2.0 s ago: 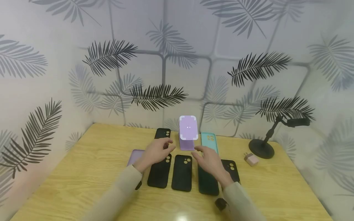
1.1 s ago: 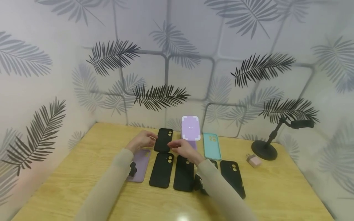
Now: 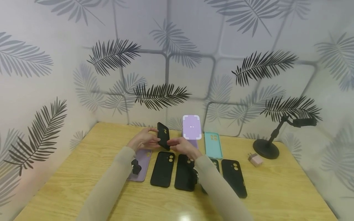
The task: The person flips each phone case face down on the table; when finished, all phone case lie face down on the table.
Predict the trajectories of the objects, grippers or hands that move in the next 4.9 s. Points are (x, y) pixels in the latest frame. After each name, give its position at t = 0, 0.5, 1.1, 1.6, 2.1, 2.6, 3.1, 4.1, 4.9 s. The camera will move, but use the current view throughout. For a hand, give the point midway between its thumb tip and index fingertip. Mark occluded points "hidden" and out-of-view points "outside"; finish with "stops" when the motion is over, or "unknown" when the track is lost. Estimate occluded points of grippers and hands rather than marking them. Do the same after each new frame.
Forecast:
left hand: (161, 133) (166, 132) (169, 136) (164, 137) (161, 137) (160, 137) (159, 136) (143, 145) (137, 154)
right hand: (170, 142) (169, 136) (169, 135) (172, 135) (171, 141) (172, 142) (172, 142) (154, 158) (151, 161)

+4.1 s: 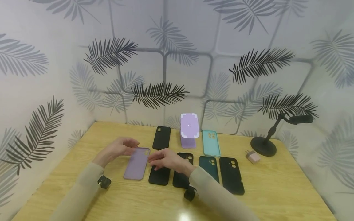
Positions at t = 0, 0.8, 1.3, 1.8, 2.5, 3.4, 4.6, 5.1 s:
left hand: (141, 144) (135, 153) (135, 148) (140, 144) (145, 148) (140, 152) (144, 149) (155, 153)
right hand: (152, 156) (149, 159) (148, 159) (144, 156) (144, 154) (150, 157) (163, 156) (172, 159)

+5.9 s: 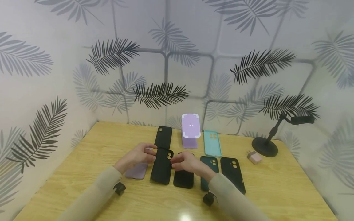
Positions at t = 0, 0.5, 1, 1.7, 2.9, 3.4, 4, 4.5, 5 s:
left hand: (159, 149) (162, 147) (165, 146) (164, 152) (161, 152) (169, 152) (179, 157) (180, 154) (181, 152)
right hand: (173, 159) (168, 157) (163, 155) (174, 154) (174, 160) (187, 158) (192, 160) stops

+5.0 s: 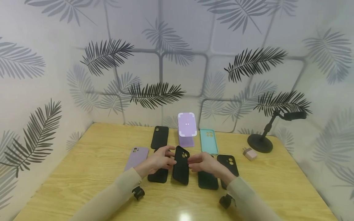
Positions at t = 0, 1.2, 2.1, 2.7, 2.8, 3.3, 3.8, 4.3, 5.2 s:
left hand: (177, 151) (184, 152) (181, 156) (180, 156) (180, 156) (180, 156) (186, 148) (197, 145) (201, 144)
right hand: (188, 158) (184, 155) (192, 157) (192, 159) (192, 160) (192, 160) (197, 154) (208, 148) (215, 146)

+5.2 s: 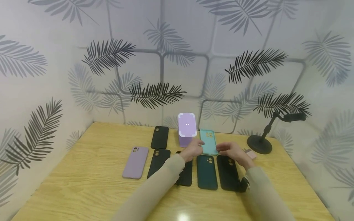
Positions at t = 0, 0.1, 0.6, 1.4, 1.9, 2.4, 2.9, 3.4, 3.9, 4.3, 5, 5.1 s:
left hand: (201, 145) (202, 144) (206, 141) (208, 144) (207, 145) (204, 145) (203, 146) (203, 144) (199, 150) (197, 154) (199, 159) (198, 158)
right hand: (215, 146) (215, 146) (214, 143) (213, 138) (217, 139) (218, 142) (217, 145) (218, 144) (216, 156) (215, 161) (213, 163) (213, 163)

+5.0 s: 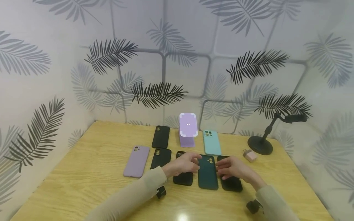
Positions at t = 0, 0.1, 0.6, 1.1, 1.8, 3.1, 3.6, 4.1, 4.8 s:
left hand: (200, 159) (199, 158) (198, 154) (200, 153) (206, 159) (201, 161) (201, 160) (208, 159) (218, 164)
right hand: (214, 163) (214, 163) (212, 164) (207, 162) (206, 158) (214, 165) (213, 164) (220, 163) (233, 167)

